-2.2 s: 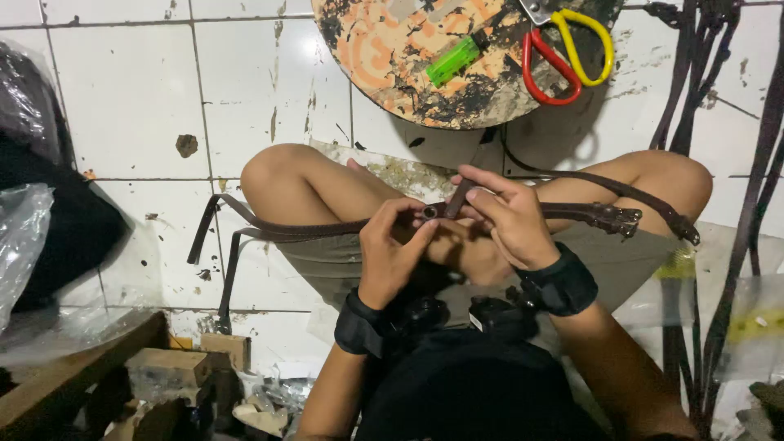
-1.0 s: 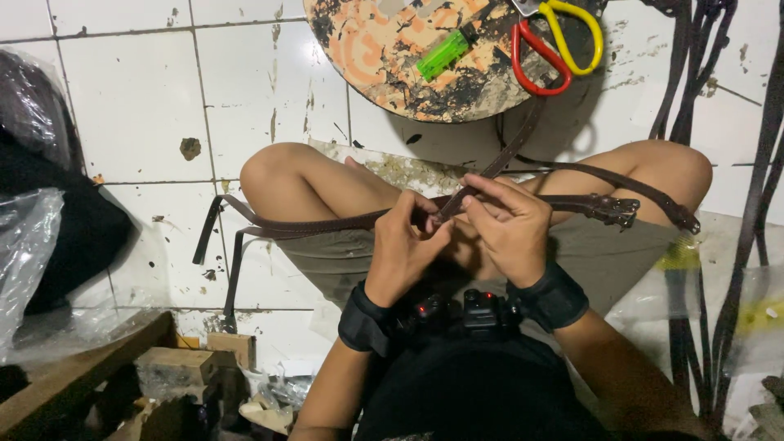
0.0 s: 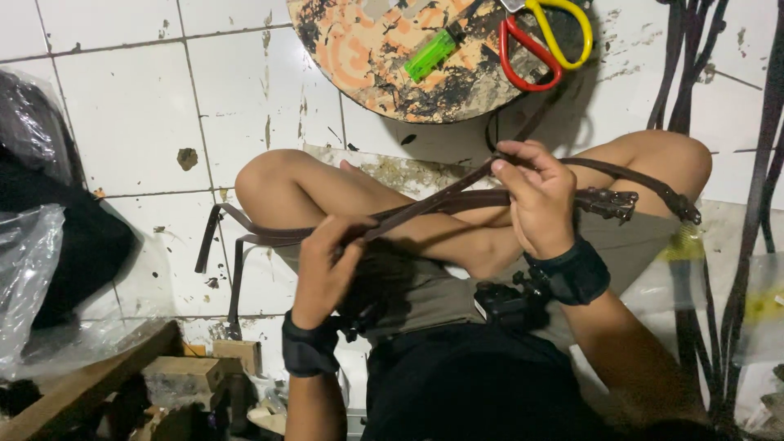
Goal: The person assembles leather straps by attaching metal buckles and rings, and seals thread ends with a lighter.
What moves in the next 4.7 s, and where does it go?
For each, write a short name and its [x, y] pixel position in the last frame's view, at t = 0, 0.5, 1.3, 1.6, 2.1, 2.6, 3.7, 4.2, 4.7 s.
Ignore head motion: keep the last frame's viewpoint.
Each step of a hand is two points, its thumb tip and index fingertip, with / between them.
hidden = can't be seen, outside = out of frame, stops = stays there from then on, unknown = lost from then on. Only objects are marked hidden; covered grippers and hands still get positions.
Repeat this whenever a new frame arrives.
brown leather strap with buckle: [484, 170] [472, 156] [471, 139] [491, 163] [432, 207] [467, 203] [300, 113] [308, 103] [307, 98]
small leather keeper loop: [435, 199] [429, 189] [380, 220] [415, 231] hidden hidden hidden hidden hidden
left hand: [358, 240]/[368, 221] [403, 220]/[394, 184] [353, 259]/[360, 219] [393, 248]/[391, 219] [339, 217]/[324, 185] [323, 197]/[317, 192] [483, 224]/[486, 206] [496, 237]/[495, 222] [497, 231]/[489, 215]
right hand: [498, 168]/[502, 146] [435, 204]/[430, 174] [439, 228]/[429, 201] [422, 244]/[420, 227] [460, 216]/[464, 197] [525, 209]/[529, 199] [513, 240]/[518, 209] [514, 238]/[520, 220] [525, 227]/[523, 206]

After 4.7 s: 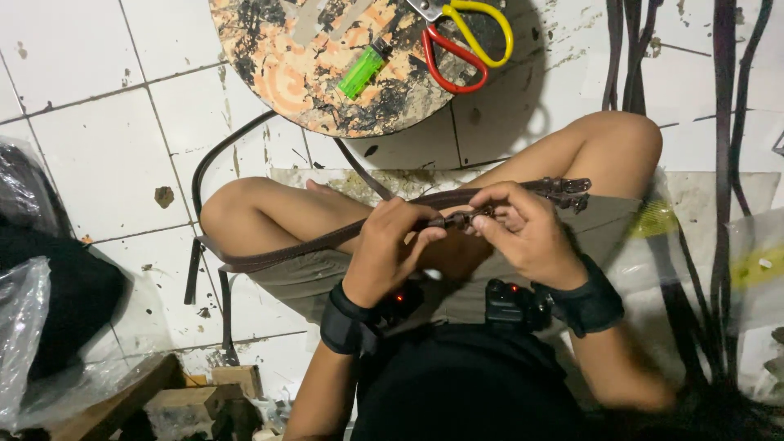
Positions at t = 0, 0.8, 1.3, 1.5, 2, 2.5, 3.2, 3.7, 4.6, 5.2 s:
brown leather strap with buckle: [245, 129] [466, 148] hidden hidden hidden hidden hidden hidden hidden hidden
brown leather strap with buckle: [343, 236] [343, 236] [343, 236] [343, 236] [383, 226] [335, 241] [287, 257] [265, 253] [303, 244] [320, 245]
green lighter: [363, 71] [363, 71] [363, 71] [363, 71] [363, 71] [363, 71] [363, 71] [380, 89] [426, 210] [436, 202]
left hand: [443, 231]/[434, 217] [203, 148]/[187, 165] outside outside [467, 221]/[466, 211] [459, 237]/[458, 215] [343, 209]/[342, 194] [328, 212]/[334, 196] [375, 215]/[377, 212] [401, 226]/[399, 214]
right hand: [478, 224]/[474, 204] [770, 143]/[780, 135] outside [701, 51]/[695, 36] [568, 222]/[576, 201] [481, 233]/[499, 219] [406, 196]/[396, 170] [351, 107]/[362, 83] [428, 207]/[420, 200] [443, 205]/[425, 197]

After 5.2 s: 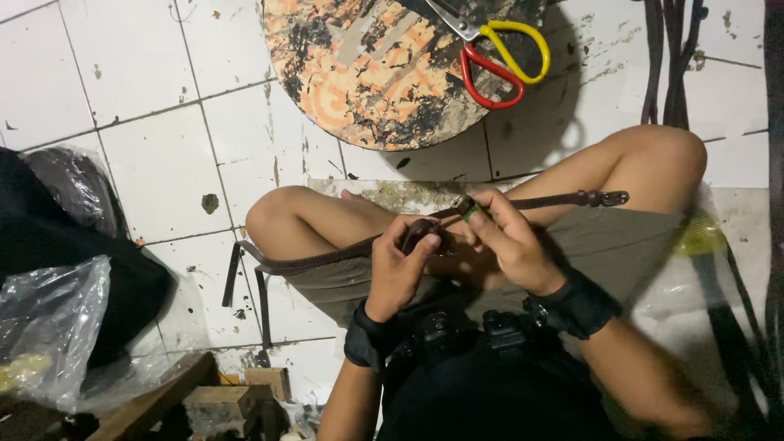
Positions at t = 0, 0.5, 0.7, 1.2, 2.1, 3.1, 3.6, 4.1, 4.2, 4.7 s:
green lighter: [472, 212] [466, 234] [458, 234] [457, 234] [461, 228] [483, 216] [487, 235] [500, 243] [501, 245] [514, 235]
left hand: [435, 236]/[434, 223] [442, 239]/[435, 238] [441, 240]/[434, 240] [443, 242]/[432, 245] [435, 237]/[429, 238] [430, 239]/[434, 223] stops
right hand: [479, 215]/[461, 206] [463, 223]/[463, 239] [464, 218]/[456, 231] [466, 221]/[461, 226] [462, 230]/[452, 219] [474, 220]/[474, 204] [461, 245]/[459, 232] [463, 246]/[477, 234] [462, 248]/[476, 236] [479, 245]/[487, 235]

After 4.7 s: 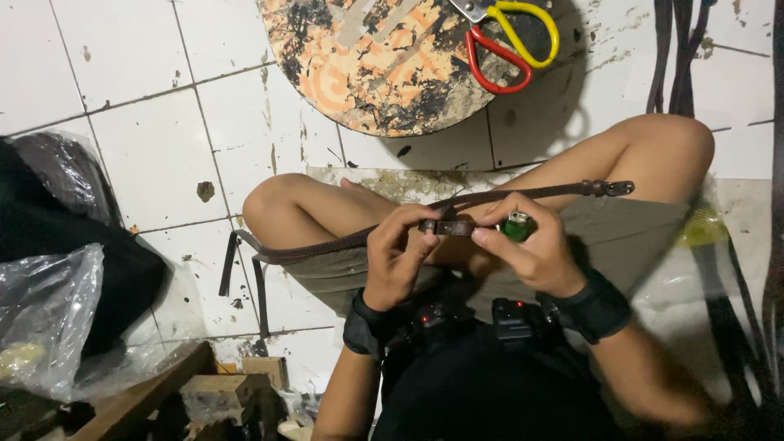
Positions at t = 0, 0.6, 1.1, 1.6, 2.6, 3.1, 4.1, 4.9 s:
brown leather strap with buckle: [355, 240] [356, 240] [356, 241] [391, 198] [453, 207] [455, 224] [448, 138] [504, 123]
green lighter: [516, 227] [510, 214] [524, 231] [606, 236] [539, 216] [511, 208] [379, 242] [440, 223]
small leather keeper loop: hidden [442, 225] [433, 226] hidden hidden hidden hidden [373, 236]
left hand: [433, 233]/[432, 216] [441, 237]/[435, 217] [429, 231]/[439, 220] [494, 231]/[492, 209] [426, 225]/[417, 219] [364, 238]/[361, 232] [334, 248]/[329, 241] [377, 242]/[371, 224]
right hand: [480, 237]/[489, 227] [483, 222]/[479, 199] [483, 244]/[491, 222] [561, 238]/[572, 220] [659, 207]/[667, 193] [485, 210]/[489, 206] [364, 246]/[358, 214] [421, 227]/[418, 213]

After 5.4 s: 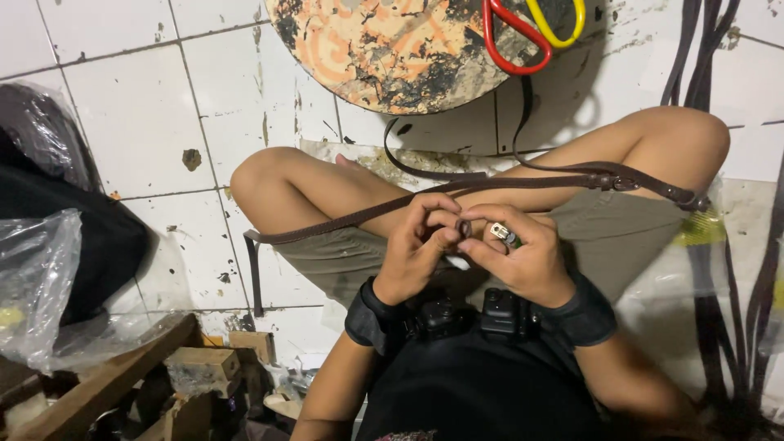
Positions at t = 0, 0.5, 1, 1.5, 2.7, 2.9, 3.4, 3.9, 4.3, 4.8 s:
green lighter: [506, 236] [524, 238] [518, 234] [511, 230] [486, 232] [486, 231] [487, 228] [494, 226] [489, 227] [483, 226]
left hand: [454, 232]/[453, 207] [469, 236]/[471, 215] [471, 239]/[464, 220] [472, 237]/[465, 219] [469, 234]/[467, 214] [472, 235]/[464, 209] [472, 237]/[465, 208] [460, 227]/[460, 208] stops
right hand: [468, 243]/[468, 215] [480, 238]/[485, 213] [483, 234]/[479, 215] [482, 220]/[482, 218] [494, 210]/[477, 221] [494, 208]/[479, 220] [496, 208]/[480, 217] [500, 203]/[489, 224] [498, 206]/[482, 220] [492, 206]/[479, 218]

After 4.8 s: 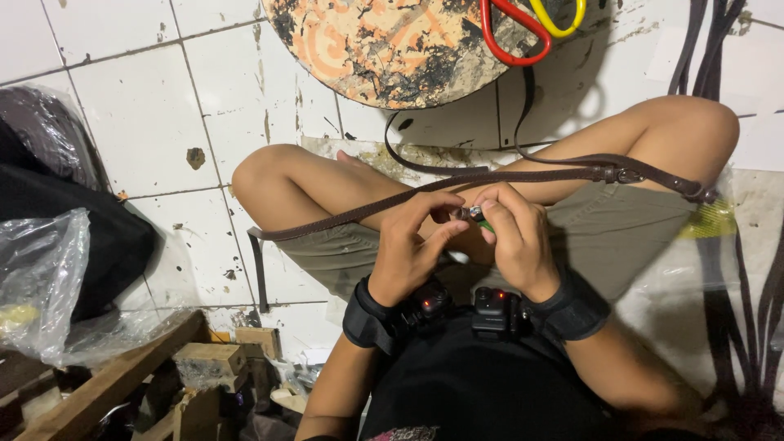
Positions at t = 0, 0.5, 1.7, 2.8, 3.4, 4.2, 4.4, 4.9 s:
green lighter: [483, 219] [494, 212] [495, 215] [488, 221] [506, 228] [509, 229] [501, 239] [499, 241]
small leather keeper loop: [461, 214] [453, 203] [458, 208] [455, 217] [466, 228] [463, 233] [478, 239] [478, 242]
left hand: [464, 224]/[458, 201] [449, 215]/[449, 192] [457, 222]/[449, 194] [442, 223]/[439, 206] [460, 237]/[445, 217] [467, 244]/[452, 220] [471, 248]/[456, 226] [469, 255]/[454, 229]
right hand: [492, 199]/[479, 211] [502, 196]/[488, 207] [468, 213]/[465, 221] [464, 218]/[456, 204] [487, 231]/[478, 223] [523, 223]/[495, 231] [504, 227]/[485, 233] [505, 226]/[484, 226]

